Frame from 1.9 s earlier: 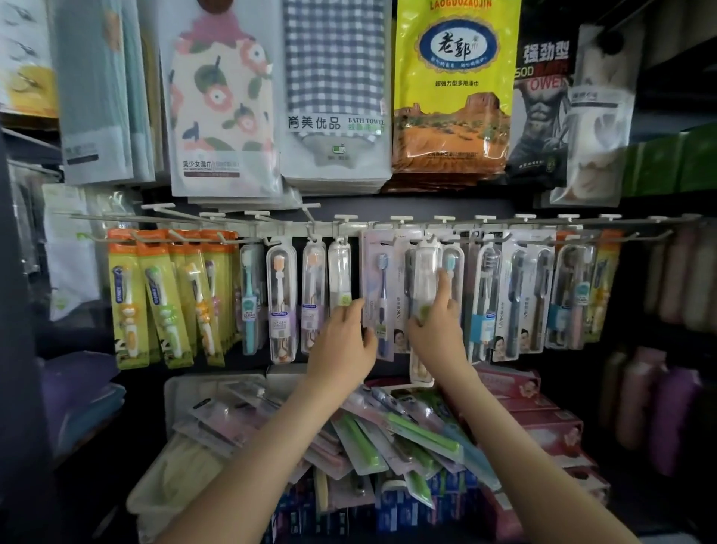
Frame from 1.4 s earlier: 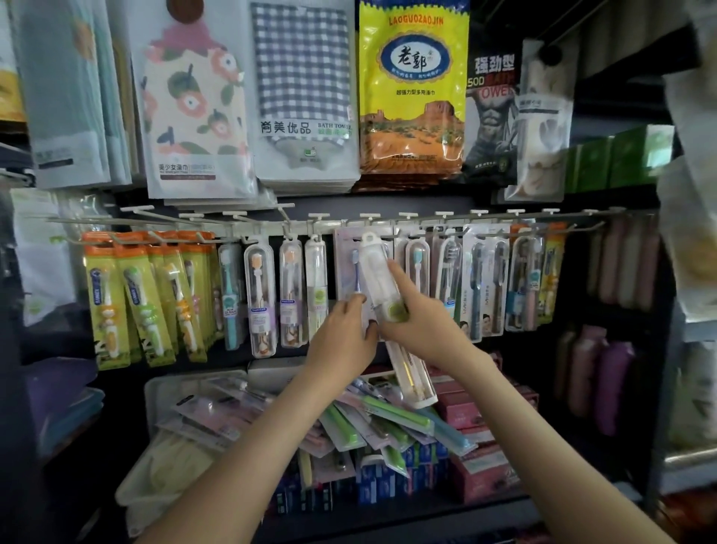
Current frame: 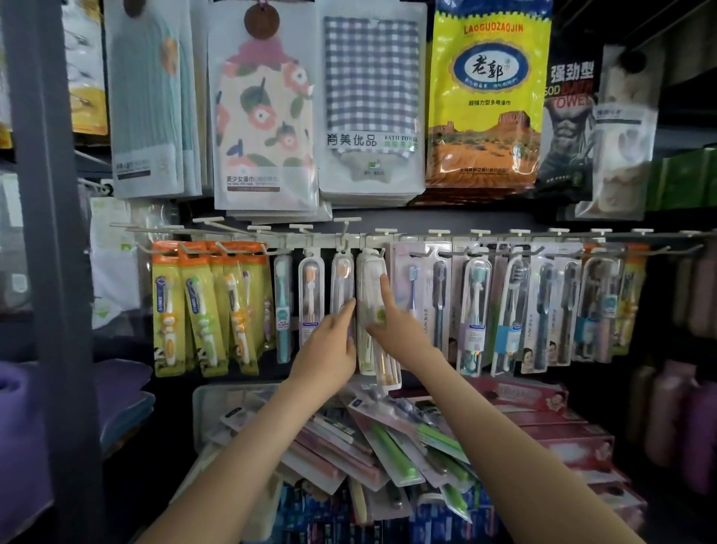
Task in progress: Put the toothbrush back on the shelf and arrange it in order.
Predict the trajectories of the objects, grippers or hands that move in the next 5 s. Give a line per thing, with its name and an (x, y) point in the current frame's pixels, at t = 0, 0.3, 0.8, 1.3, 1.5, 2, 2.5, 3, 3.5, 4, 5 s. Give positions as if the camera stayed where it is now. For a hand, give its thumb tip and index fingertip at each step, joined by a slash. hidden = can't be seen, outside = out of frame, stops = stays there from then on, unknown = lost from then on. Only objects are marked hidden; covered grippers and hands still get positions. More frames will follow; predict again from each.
blue toothbrush on pale pink card: (411, 292) (411, 292) (404, 299) (438, 398) (453, 434) (474, 438) stops
teal toothbrush in clear case with purple label: (474, 317) (474, 317) (474, 317) (474, 317) (474, 317) (492, 316) (488, 312) (530, 333) (502, 332) (486, 353) (299, 330)
left hand: (351, 336)/(352, 291) (355, 345)/(359, 301) (364, 346)/(377, 305) (389, 366)/(387, 325) (402, 392)/(411, 360) (411, 389)/(413, 361) (412, 360)/(410, 331) (460, 359)/(457, 329) (435, 354)/(432, 320) (455, 355)/(451, 316) (230, 334)/(228, 298)
right hand: (366, 322)/(385, 273) (405, 311)/(432, 281) (398, 316)/(418, 283) (423, 396)/(430, 368) (425, 431)/(424, 407) (465, 348)/(483, 330) (463, 329)/(491, 300) (497, 340)/(519, 311) (471, 328)/(491, 337) (455, 353)/(485, 337) (295, 331)/(317, 327)

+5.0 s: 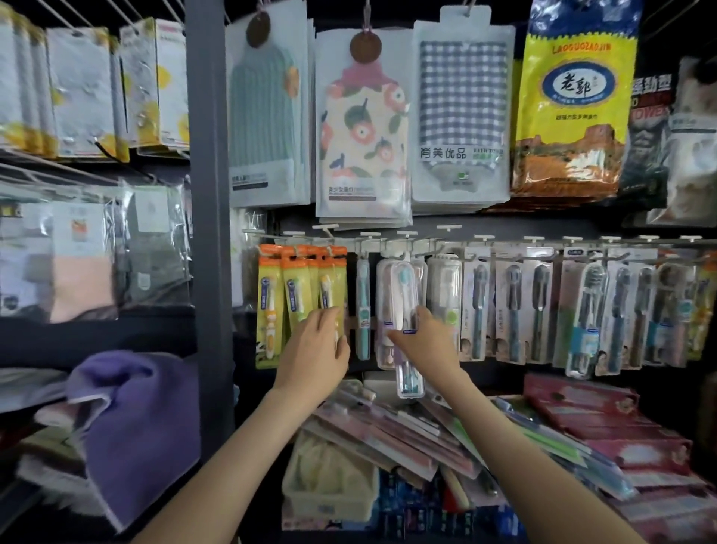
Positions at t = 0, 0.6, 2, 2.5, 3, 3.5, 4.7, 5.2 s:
black-bristled toothbrush in clear case with blue label: (586, 322) (586, 322) (586, 322) (597, 316) (634, 326) (534, 345) (403, 330) (392, 321)
left hand: (345, 329)/(338, 298) (353, 348)/(350, 320) (613, 341)/(581, 316) (610, 318)/(595, 322) (654, 325)/(627, 325) (542, 352)/(522, 335) (368, 359)/(358, 334) (377, 371)/(367, 347)
right hand: (391, 329)/(411, 326) (384, 326)/(403, 320) (670, 358)/(670, 338) (674, 352)/(663, 337) (667, 335)/(658, 319) (534, 335)/(541, 352) (405, 311)/(414, 296) (402, 319)/(412, 304)

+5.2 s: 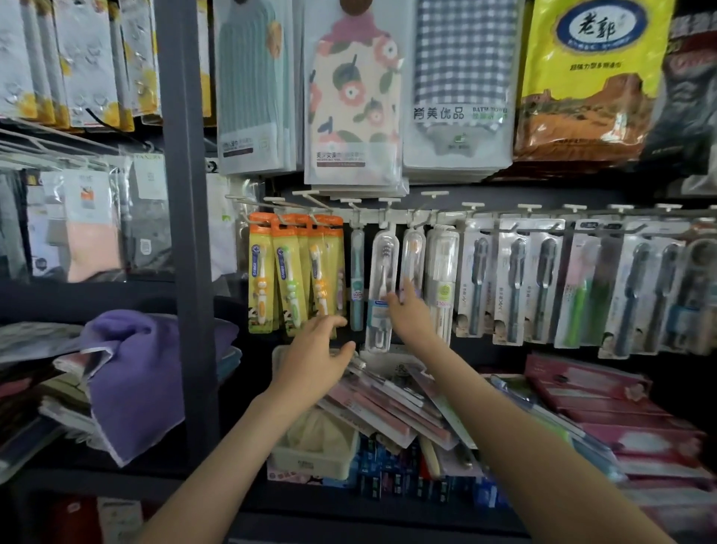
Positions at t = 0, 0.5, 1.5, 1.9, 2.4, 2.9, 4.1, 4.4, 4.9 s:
blue-gray toothbrush on white card: (627, 296) (627, 296) (659, 290) (676, 297) (676, 309) (469, 279) (489, 297) (518, 303) (500, 291)
left hand: (354, 340)/(348, 316) (539, 342)/(523, 318) (641, 351)/(619, 324) (663, 359)/(646, 328) (682, 369)/(672, 362) (469, 331)/(464, 348) (472, 343)/(463, 354) (510, 351)/(505, 345) (471, 329)/(462, 318)
right hand: (391, 291)/(405, 277) (584, 312)/(600, 290) (636, 319)/(660, 318) (643, 317)/(670, 320) (653, 336)/(677, 323) (534, 312)/(558, 287) (513, 278)/(514, 280) (491, 308)/(520, 279) (483, 303)/(510, 273)

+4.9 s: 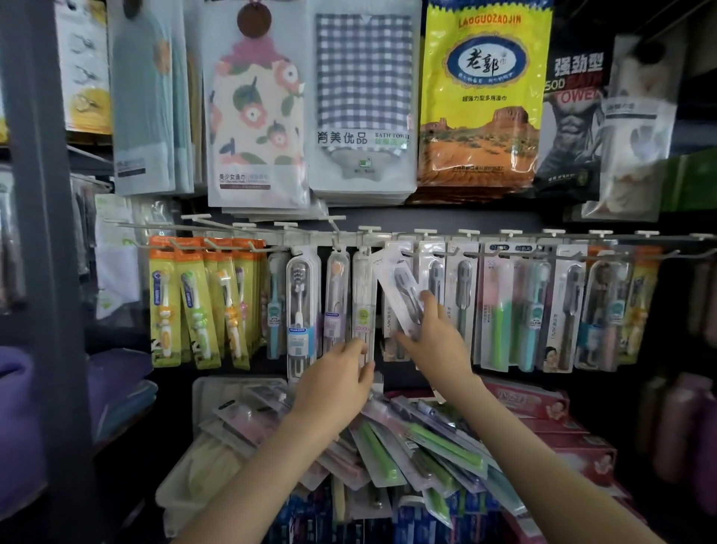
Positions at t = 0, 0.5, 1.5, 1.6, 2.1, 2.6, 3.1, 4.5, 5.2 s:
teal toothbrush in slim clear tube: (533, 316) (533, 316) (535, 314) (535, 315) (559, 322) (573, 315) (429, 357) (261, 316) (267, 311)
left hand: (373, 356)/(368, 345) (365, 360)/(363, 350) (509, 373)/(497, 349) (508, 373)/(495, 349) (559, 379)/(540, 345) (558, 369)/(551, 322) (404, 366)/(398, 339) (128, 328)/(126, 319) (129, 332)/(129, 323)
right hand: (392, 327)/(419, 295) (380, 308)/(419, 299) (528, 326)/(545, 317) (532, 330)/(541, 321) (547, 336)/(559, 331) (550, 328)/(559, 321) (409, 366)/(423, 354) (246, 326)/(256, 323) (253, 320)/(264, 321)

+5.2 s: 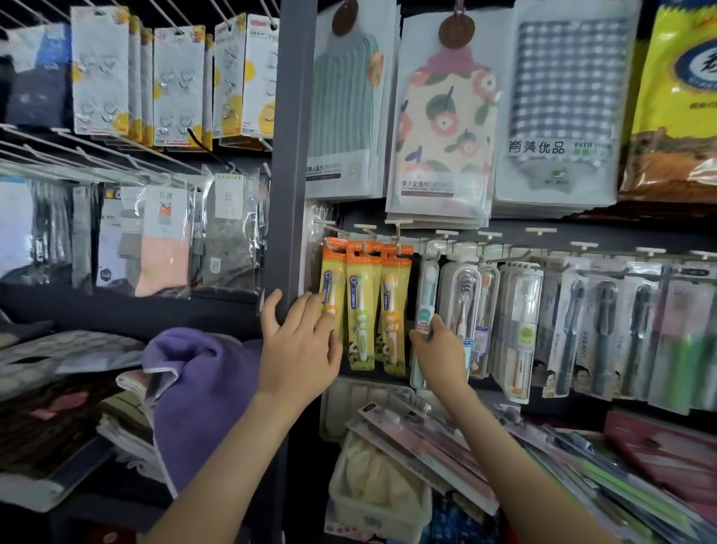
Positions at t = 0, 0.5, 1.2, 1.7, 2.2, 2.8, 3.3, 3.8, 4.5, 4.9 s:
white toothbrush in slim clear tube: outside outside outside outside (710, 343) outside outside outside (438, 324) (422, 319)
left hand: (327, 329)/(323, 320) (329, 327)/(323, 321) outside outside/(704, 344) outside/(694, 336) outside outside (670, 387)/(643, 372) (332, 312)/(331, 303) (332, 310)/(326, 310)
right hand: (418, 328)/(425, 329) (465, 347)/(467, 327) outside outside outside outside outside (708, 380)/(688, 354) (431, 317)/(439, 309) (417, 304)/(424, 312)

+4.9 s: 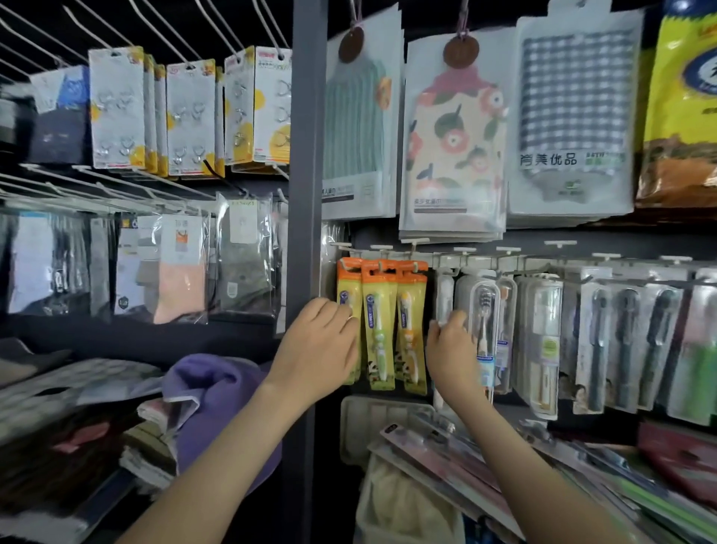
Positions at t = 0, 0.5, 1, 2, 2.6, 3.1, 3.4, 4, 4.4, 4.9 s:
brown-gray toothbrush on white card: outside outside outside outside outside outside outside outside outside (712, 445)
left hand: (353, 333)/(346, 332) (355, 329)/(346, 331) (351, 332)/(340, 336) (686, 418)/(657, 386) (709, 404)/(692, 358) (708, 389)/(690, 346) outside outside outside (697, 461)/(681, 443)
right hand: (436, 321)/(444, 329) (442, 327)/(450, 330) (430, 326)/(446, 329) outside (712, 378)/outside outside outside outside outside (710, 491)/(701, 444)

